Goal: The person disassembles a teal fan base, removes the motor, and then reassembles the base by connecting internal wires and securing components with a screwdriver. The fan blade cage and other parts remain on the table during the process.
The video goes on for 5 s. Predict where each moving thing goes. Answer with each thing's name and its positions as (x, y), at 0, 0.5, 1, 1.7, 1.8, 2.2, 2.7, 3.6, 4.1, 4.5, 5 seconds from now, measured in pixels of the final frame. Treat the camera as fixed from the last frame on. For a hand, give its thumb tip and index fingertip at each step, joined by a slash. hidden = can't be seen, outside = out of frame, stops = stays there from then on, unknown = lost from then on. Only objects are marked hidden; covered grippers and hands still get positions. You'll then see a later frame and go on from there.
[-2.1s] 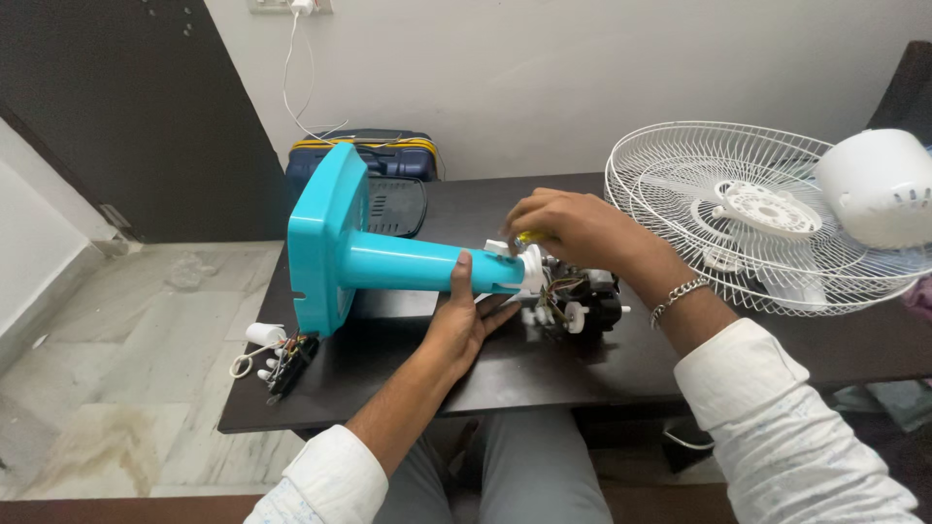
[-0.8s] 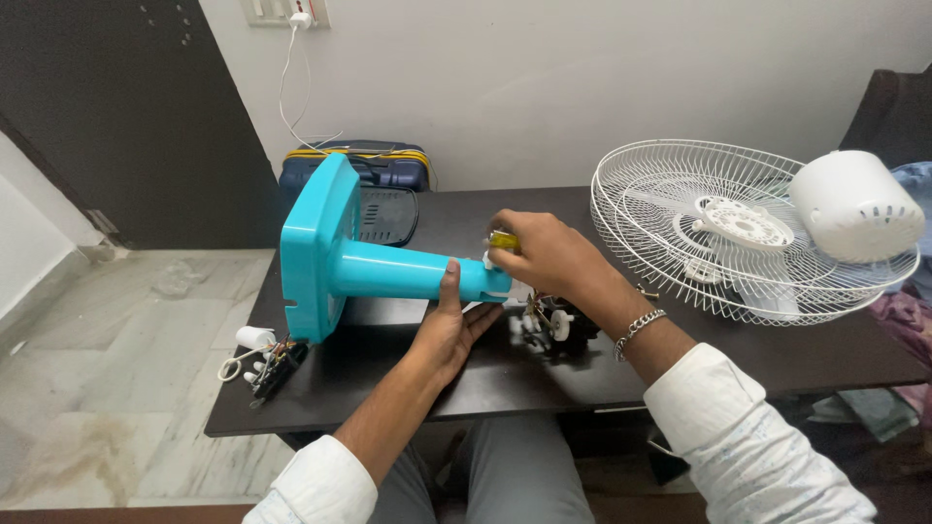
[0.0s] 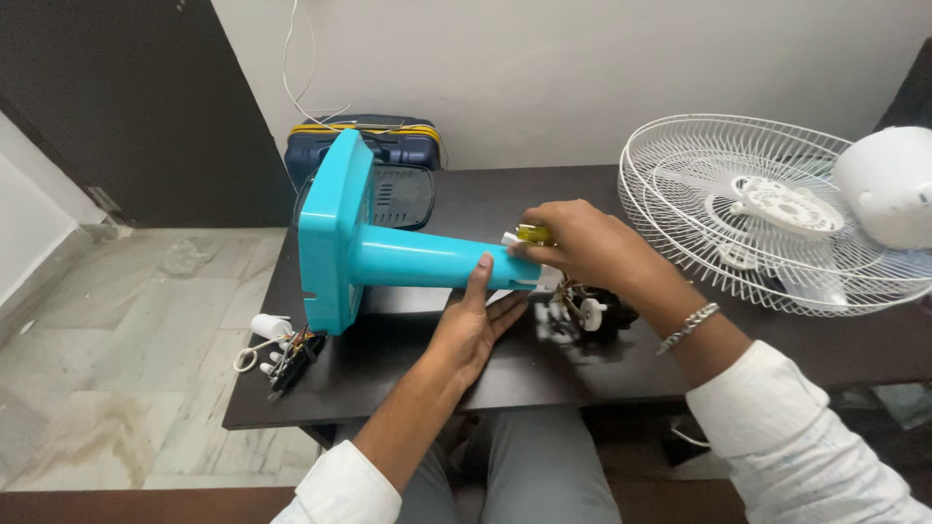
yellow-handled screwdriver: (533, 233) (531, 227) (528, 232) (541, 220) (541, 217) (528, 228) (529, 223) (521, 218) (528, 214) (520, 239) (525, 222)
right hand: (517, 254)/(526, 230) (517, 249)/(522, 226) (499, 247)/(520, 242) (514, 245)/(525, 221) (511, 239)/(540, 221) (526, 250)/(508, 224) (504, 246)/(520, 226) (513, 244)/(520, 219) (522, 231)/(521, 206) (513, 256)/(498, 234) (509, 248)/(510, 216)

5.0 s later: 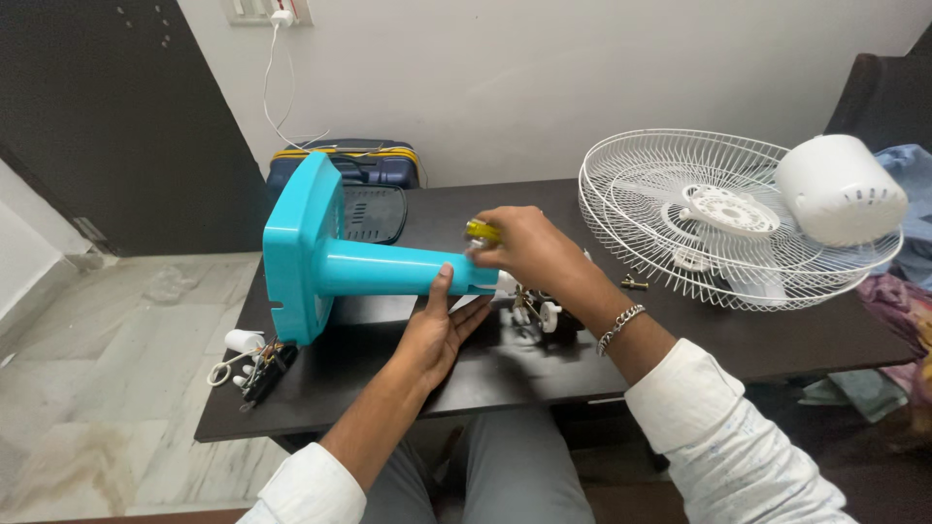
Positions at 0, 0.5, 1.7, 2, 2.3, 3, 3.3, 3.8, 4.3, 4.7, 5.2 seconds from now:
teal fan base: (338, 262) (342, 268) (336, 269) (334, 263) (334, 263) (334, 263) (334, 263) (334, 263) (334, 263) (328, 261) (316, 251)
fan motor with white bracket: (549, 309) (549, 309) (549, 309) (549, 309) (549, 309) (549, 309) (549, 309) (549, 309) (558, 282) (548, 292) (539, 287)
yellow-handled screwdriver: (484, 231) (483, 245) (521, 197) (657, 270) (713, 325) (692, 316) (663, 304) (663, 297) (572, 272) (506, 242) (498, 252)
small white wing knob: (475, 247) (476, 254) (502, 205) (623, 262) (687, 318) (671, 305) (648, 293) stops
left hand: (445, 266)/(464, 273) (445, 270)/(463, 272) (449, 271)/(457, 272) (487, 298)/(497, 304) (516, 329)/(492, 348) (518, 332)/(488, 350) (518, 333)/(485, 348) (517, 334)/(496, 347) (477, 326)/(462, 309) (444, 317)/(453, 221) (409, 302)/(432, 249)
right hand: (468, 256)/(470, 227) (478, 266)/(471, 234) (510, 208)/(493, 193) (628, 273)/(626, 254) (697, 328)/(690, 305) (687, 322)/(681, 297) (664, 312)/(653, 286) (643, 297)/(657, 288) (540, 308)/(573, 263) (502, 308)/(512, 249) (510, 302)/(508, 261)

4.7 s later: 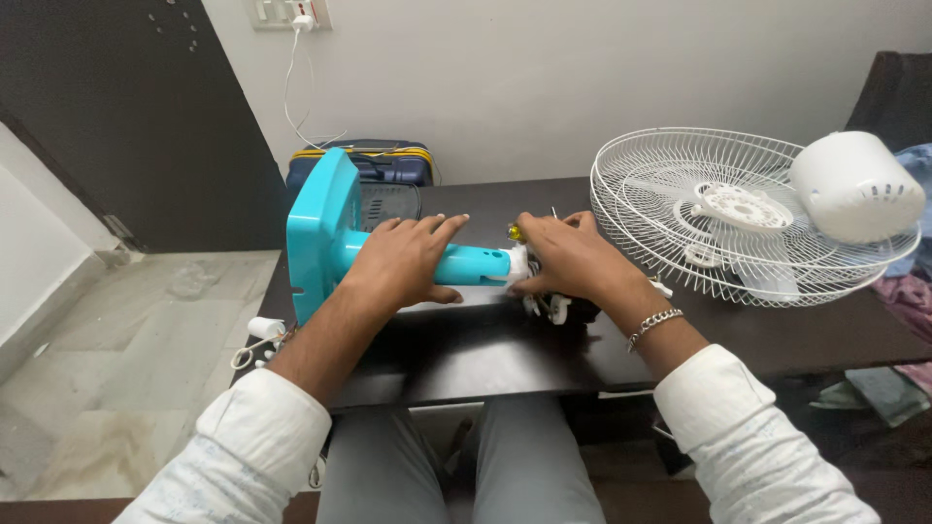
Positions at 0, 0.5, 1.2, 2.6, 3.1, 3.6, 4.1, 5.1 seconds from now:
teal fan base: (347, 247) (336, 239) (314, 254) (362, 261) stops
fan motor with white bracket: (558, 279) (551, 276) (542, 272) (535, 206) (526, 193) stops
yellow-handled screwdriver: (517, 231) (511, 243) (503, 255) (508, 234) (510, 224) (512, 223) (529, 271) (562, 299)
left hand: (456, 304)/(466, 211) (423, 289)/(446, 239) (407, 305)/(443, 241) (384, 244)/(391, 193) (317, 232)/(290, 175) (328, 252)/(297, 193) (283, 248)/(259, 226) (510, 280)/(505, 269)
right hand: (513, 296)/(523, 239) (521, 291)/(519, 251) (519, 280)/(502, 248) (516, 245)/(501, 231) (516, 224)/(501, 219) (516, 248)/(505, 222) (530, 281)/(517, 265) (527, 238)/(538, 224)

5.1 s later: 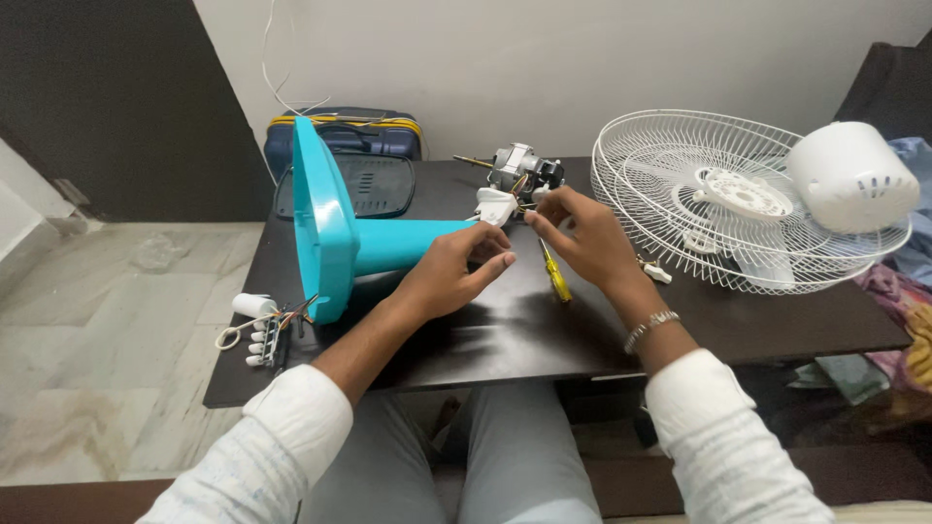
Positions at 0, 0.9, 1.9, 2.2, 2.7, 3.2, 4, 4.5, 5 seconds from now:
left hand: (511, 261)/(505, 250) (509, 293)/(493, 293) (495, 305)/(481, 299) (494, 301)/(479, 296) (494, 298)/(479, 293) (501, 294)/(489, 290) (514, 310)/(502, 304) (514, 303)/(496, 300) (511, 301)/(493, 299)
right hand: (528, 219)/(539, 204) (528, 225)/(544, 236) (519, 233)/(537, 240) (521, 231)/(536, 240) (521, 230)/(541, 239) (533, 221)/(551, 234) (545, 231)/(562, 245) (539, 232)/(560, 247) (536, 231)/(553, 245)

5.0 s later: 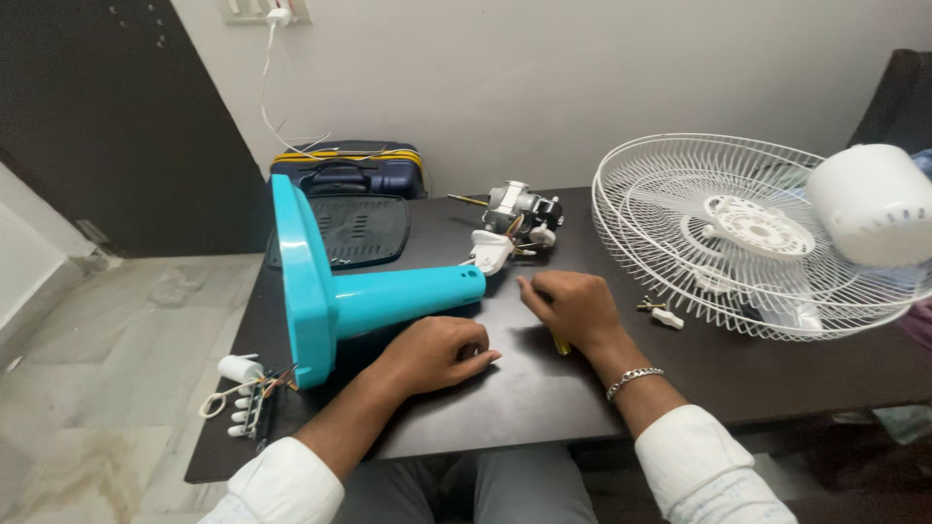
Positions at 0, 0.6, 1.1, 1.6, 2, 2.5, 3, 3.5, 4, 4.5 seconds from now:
left hand: (494, 359)/(477, 356) (494, 362)/(476, 357) (489, 367)/(475, 360) (490, 370)/(475, 363) (488, 370)/(472, 365) (489, 372)/(474, 365) (491, 369)/(474, 362) (493, 368)/(475, 363) (506, 387)/(503, 375) (237, 382)/(236, 347)

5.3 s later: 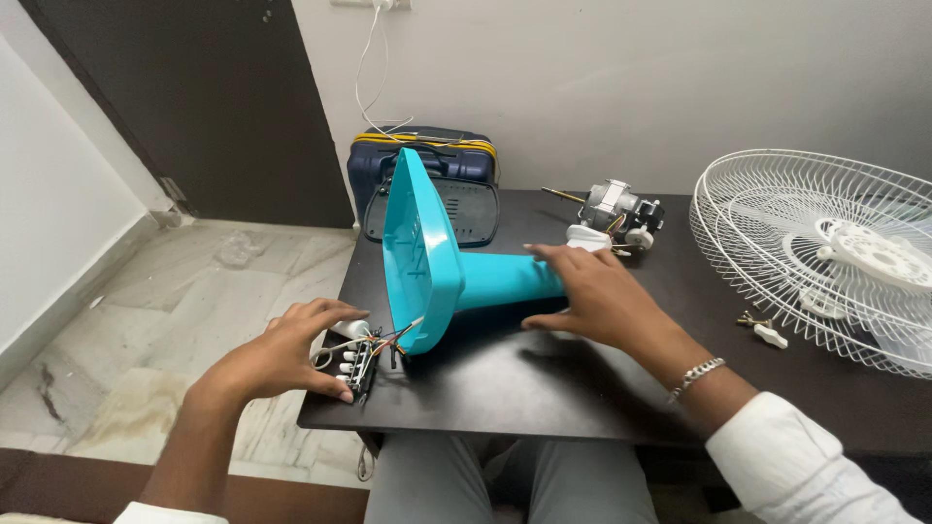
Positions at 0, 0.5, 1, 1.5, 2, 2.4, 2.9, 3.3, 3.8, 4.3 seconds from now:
teal fan base: (451, 265) (455, 268) (485, 305) (506, 308) (506, 304) (506, 300) (508, 299) (512, 297) (532, 298) (553, 302)
fan motor with white bracket: (620, 214) (620, 214) (620, 214) (620, 214) (622, 214) (602, 205) (565, 194) (554, 195) stops
push-button switch assembly with capacitor: (357, 361) (361, 360) (391, 370) (406, 372) (420, 357) stops
left hand: (353, 400)/(366, 313) (359, 394)/(372, 315) (379, 408)/(405, 334) (393, 406)/(422, 320) (427, 279)/(405, 215) (428, 271)/(431, 248) (428, 271)/(431, 244) (436, 266)/(438, 240) (456, 266)/(458, 239) (471, 276)/(475, 246)
right hand: (531, 327)/(527, 245) (529, 308)/(503, 250) (567, 332)/(536, 277) (590, 334)/(551, 272) (617, 247)/(657, 207) (601, 241)/(610, 196) (582, 230)/(573, 185) (585, 232)/(575, 207) (589, 231)/(579, 186) (576, 244)/(576, 191)

